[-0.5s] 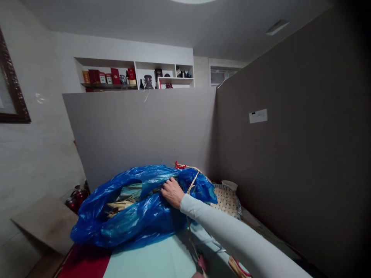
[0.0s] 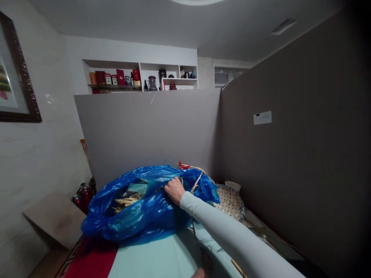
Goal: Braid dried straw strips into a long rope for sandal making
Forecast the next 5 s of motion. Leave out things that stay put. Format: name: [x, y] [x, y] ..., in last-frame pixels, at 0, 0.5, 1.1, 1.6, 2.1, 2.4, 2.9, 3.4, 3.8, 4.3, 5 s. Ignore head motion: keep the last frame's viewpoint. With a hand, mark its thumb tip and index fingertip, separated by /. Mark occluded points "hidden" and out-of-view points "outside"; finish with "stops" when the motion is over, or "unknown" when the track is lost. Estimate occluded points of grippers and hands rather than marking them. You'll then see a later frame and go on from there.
blue plastic bag: [145, 212] [144, 216] [137, 215] [154, 216] [155, 214] [137, 216] [141, 220] [141, 221] [141, 218] [138, 213] [138, 214]
braided straw rope: hidden [193, 219] [195, 209] stops
right hand: [167, 189]/[169, 193] [173, 188]/[171, 190] [167, 188]/[166, 189] [168, 198]/[168, 199] [175, 191]/[173, 191] [179, 191]/[178, 191] [177, 214]/[179, 214] [176, 199]/[174, 201] [170, 197]/[170, 198] [167, 200]/[166, 196] [176, 186]/[173, 188]

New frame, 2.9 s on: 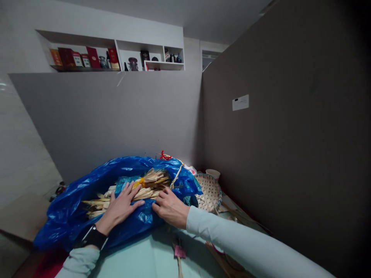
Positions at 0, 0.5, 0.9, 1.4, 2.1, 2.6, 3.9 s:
long dried straw strip: hidden hidden hidden [137, 194] [140, 188] [159, 189] [186, 224]
left hand: [142, 199]/[141, 185] [137, 195]/[141, 191] [136, 198]/[141, 195] [136, 201]/[138, 192] [135, 200]/[135, 194] [159, 203]/[162, 198] [207, 263]/[197, 242]
right hand: [154, 208]/[157, 208] [154, 193]/[153, 194] [148, 191]/[148, 192] [145, 194]/[144, 190] [153, 180]/[150, 182] [192, 198]/[188, 198] [205, 261]/[206, 259]

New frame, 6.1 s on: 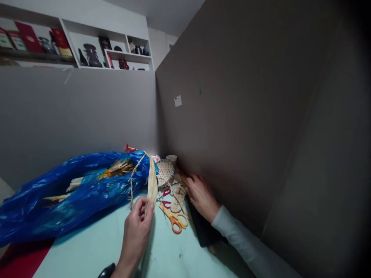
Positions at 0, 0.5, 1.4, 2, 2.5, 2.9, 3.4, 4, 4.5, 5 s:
long dried straw strip: [152, 189] [140, 211] [140, 215] [141, 218] [137, 228] [86, 215] outside [165, 264] [177, 271] [171, 261]
wide dried straw husk: [185, 181] [190, 188] stops
narrow dried straw strip: hidden hidden hidden hidden [140, 204] [174, 187] [187, 203] stops
left hand: [157, 203]/[155, 206] [141, 209]/[141, 214] [144, 212]/[143, 216] [144, 213]/[144, 218] [138, 215]/[136, 217] [105, 214]/[101, 211] [128, 241]/[129, 253] [137, 251]/[141, 258] [133, 229]/[135, 234] [139, 219]/[136, 230]
right hand: [185, 189]/[182, 186] [137, 219]/[140, 216] [139, 214]/[142, 216] [139, 215]/[144, 217] [142, 212]/[145, 213] [171, 186]/[172, 190] [151, 212]/[148, 211] [142, 207]/[144, 216] [143, 234]/[145, 236] [146, 232]/[147, 235]

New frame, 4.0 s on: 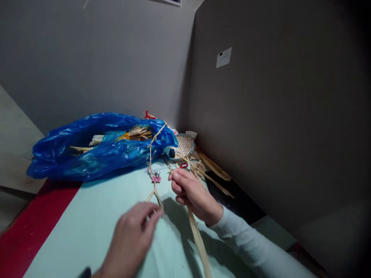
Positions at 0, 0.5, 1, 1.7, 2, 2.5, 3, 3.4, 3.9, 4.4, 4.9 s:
long dried straw strip: [195, 230] [194, 234] [190, 225] [193, 226] [192, 236] [196, 239] [193, 228] [196, 224] [197, 227] [196, 229] [199, 226]
left hand: [162, 210]/[164, 217] [153, 190]/[154, 195] [160, 183]/[157, 192] [161, 187]/[155, 192] [160, 192]/[158, 194] [160, 187]/[157, 194] [162, 188]/[158, 193] [162, 184]/[157, 193] [164, 188]/[163, 190] [165, 189]/[163, 194] [164, 187]/[158, 194]
right hand: [169, 173]/[170, 182] [162, 196]/[164, 198] [166, 196]/[166, 198] [164, 189]/[164, 195] [162, 193]/[161, 199] [160, 192]/[158, 193] [163, 187]/[160, 193] [164, 189]/[162, 197] [165, 189]/[166, 197] [166, 190]/[164, 198] [169, 178]/[170, 184]

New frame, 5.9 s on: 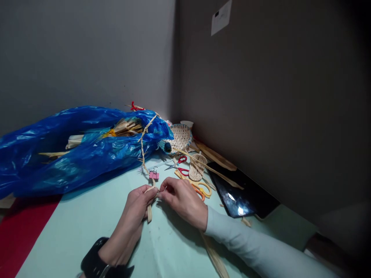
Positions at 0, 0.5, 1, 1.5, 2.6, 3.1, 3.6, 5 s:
long dried straw strip: [209, 247] [210, 256] [208, 249] [206, 245] [207, 243] [214, 250] [197, 245] [196, 237]
left hand: [163, 188]/[154, 197] [162, 188]/[154, 195] [163, 187]/[155, 195] [165, 190]/[161, 194] [162, 190]/[159, 195] [158, 188]/[156, 202] [157, 193]/[158, 201] [163, 190]/[159, 195]
right hand: [160, 193]/[161, 194] [157, 193]/[160, 194] [160, 191]/[160, 188] [164, 190]/[160, 192] [161, 188]/[161, 192] [162, 188]/[162, 185] [159, 187]/[158, 190] [161, 190]/[157, 192]

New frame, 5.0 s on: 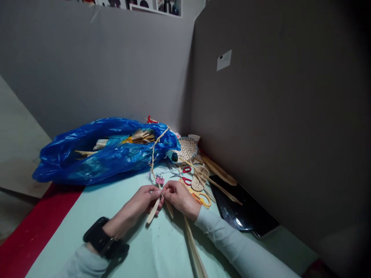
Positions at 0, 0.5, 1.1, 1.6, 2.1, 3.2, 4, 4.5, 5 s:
long dried straw strip: [192, 243] [203, 246] [193, 243] [184, 240] [182, 243] [163, 241] [151, 247] [150, 251] [148, 251]
right hand: [164, 194]/[161, 196] [167, 193]/[166, 195] [164, 201]/[162, 201] [165, 188]/[164, 196] [163, 193]/[163, 201] [164, 193]/[162, 197] [162, 206]/[163, 205] [165, 192]/[164, 194] [166, 194]/[166, 202]

